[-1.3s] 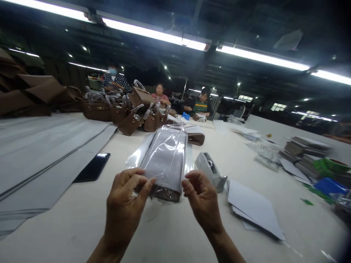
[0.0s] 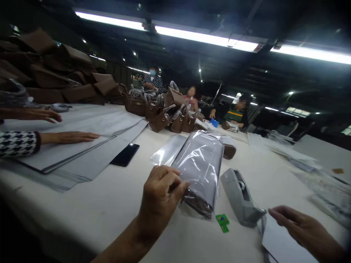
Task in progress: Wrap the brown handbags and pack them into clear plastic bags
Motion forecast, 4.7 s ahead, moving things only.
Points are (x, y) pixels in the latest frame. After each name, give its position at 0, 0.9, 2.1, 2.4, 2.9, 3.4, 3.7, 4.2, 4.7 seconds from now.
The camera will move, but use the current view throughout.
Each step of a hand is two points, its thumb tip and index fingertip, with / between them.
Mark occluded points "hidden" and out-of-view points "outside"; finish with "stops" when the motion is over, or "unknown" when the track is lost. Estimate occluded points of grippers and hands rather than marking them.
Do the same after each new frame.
brown handbag in a clear plastic bag: (199, 172) (194, 171) (186, 220) (183, 224) (185, 212) (191, 218) (192, 215) (190, 218) (188, 220)
right hand: (266, 211)/(267, 218) (203, 178)/(212, 154) (211, 162)/(208, 161) (233, 165)/(226, 161) (226, 179)/(225, 175) (237, 170)/(237, 166) (244, 172)/(243, 167) (228, 179)/(238, 181) (230, 176)/(232, 175)

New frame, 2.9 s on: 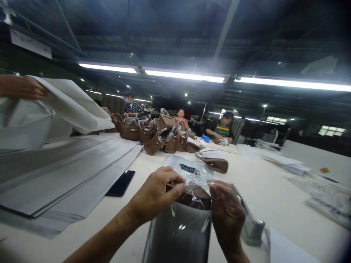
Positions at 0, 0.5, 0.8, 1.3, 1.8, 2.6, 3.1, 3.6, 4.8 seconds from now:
brown handbag in a clear plastic bag: (181, 226) (185, 229) (186, 226) (184, 229) (182, 230) (182, 224) (194, 214) (193, 217) (200, 214)
left hand: (185, 184)/(185, 184) (192, 187)/(193, 187) (184, 180)/(184, 185) (195, 179)/(192, 184) (196, 195)/(196, 185) (182, 201)/(188, 204) (189, 216)/(197, 220) (190, 202)/(201, 191) (193, 211)/(202, 208)
right hand: (211, 190)/(210, 187) (215, 181)/(216, 178) (220, 182)/(220, 178) (211, 190)/(218, 190) (211, 187)/(210, 185) (213, 215)/(208, 208) (215, 235)/(210, 226) (206, 225)/(216, 211) (254, 207)/(255, 212)

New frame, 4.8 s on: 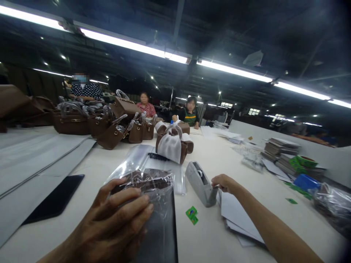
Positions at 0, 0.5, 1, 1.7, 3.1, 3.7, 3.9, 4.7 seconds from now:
brown handbag in a clear plastic bag: (151, 219) (155, 216) (135, 241) (135, 252) (152, 231) (149, 262) outside (135, 260)
left hand: (142, 218)/(153, 212) (147, 218)/(157, 211) (137, 229)/(149, 215) (139, 226)/(145, 219) (142, 230)/(157, 214) outside outside outside/(102, 258)
right hand: (210, 179)/(211, 182) (217, 185)/(219, 189) (219, 200)/(224, 205) (157, 205)/(171, 209) (172, 208)/(180, 198) (192, 223)/(180, 196) (186, 248)/(174, 202) outside/(173, 231)

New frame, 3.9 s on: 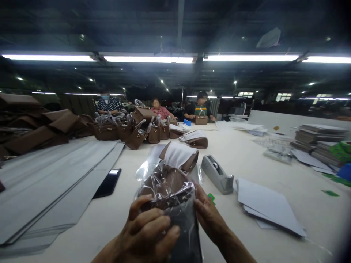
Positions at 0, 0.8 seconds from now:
brown handbag in a clear plastic bag: (173, 216) (166, 219)
left hand: (164, 248)/(176, 237) (134, 233)/(143, 219)
right hand: (197, 201)/(188, 179) (182, 231)/(191, 201)

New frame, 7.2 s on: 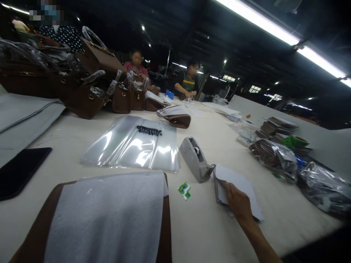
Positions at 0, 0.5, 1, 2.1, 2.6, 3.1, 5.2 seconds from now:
cardboard insert sheet: (237, 188) (219, 175) (199, 161) (183, 173) (183, 173) (183, 173) hidden

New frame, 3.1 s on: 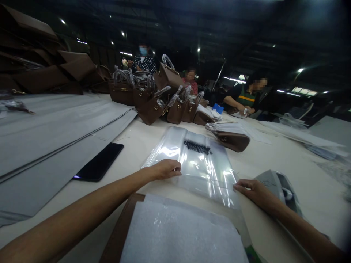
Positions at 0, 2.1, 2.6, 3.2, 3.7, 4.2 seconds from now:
clear plastic bag with black logo: (192, 164) (192, 167) (193, 165) (191, 159) (190, 157) (192, 162)
cardboard insert sheet: (269, 237) hidden (251, 231) (250, 220) (226, 201) (213, 181)
left hand: (181, 174)/(180, 172) (188, 182)/(186, 181) (182, 180)/(189, 178) (185, 192)/(195, 167) (185, 187)/(199, 167) (185, 174)/(205, 169)

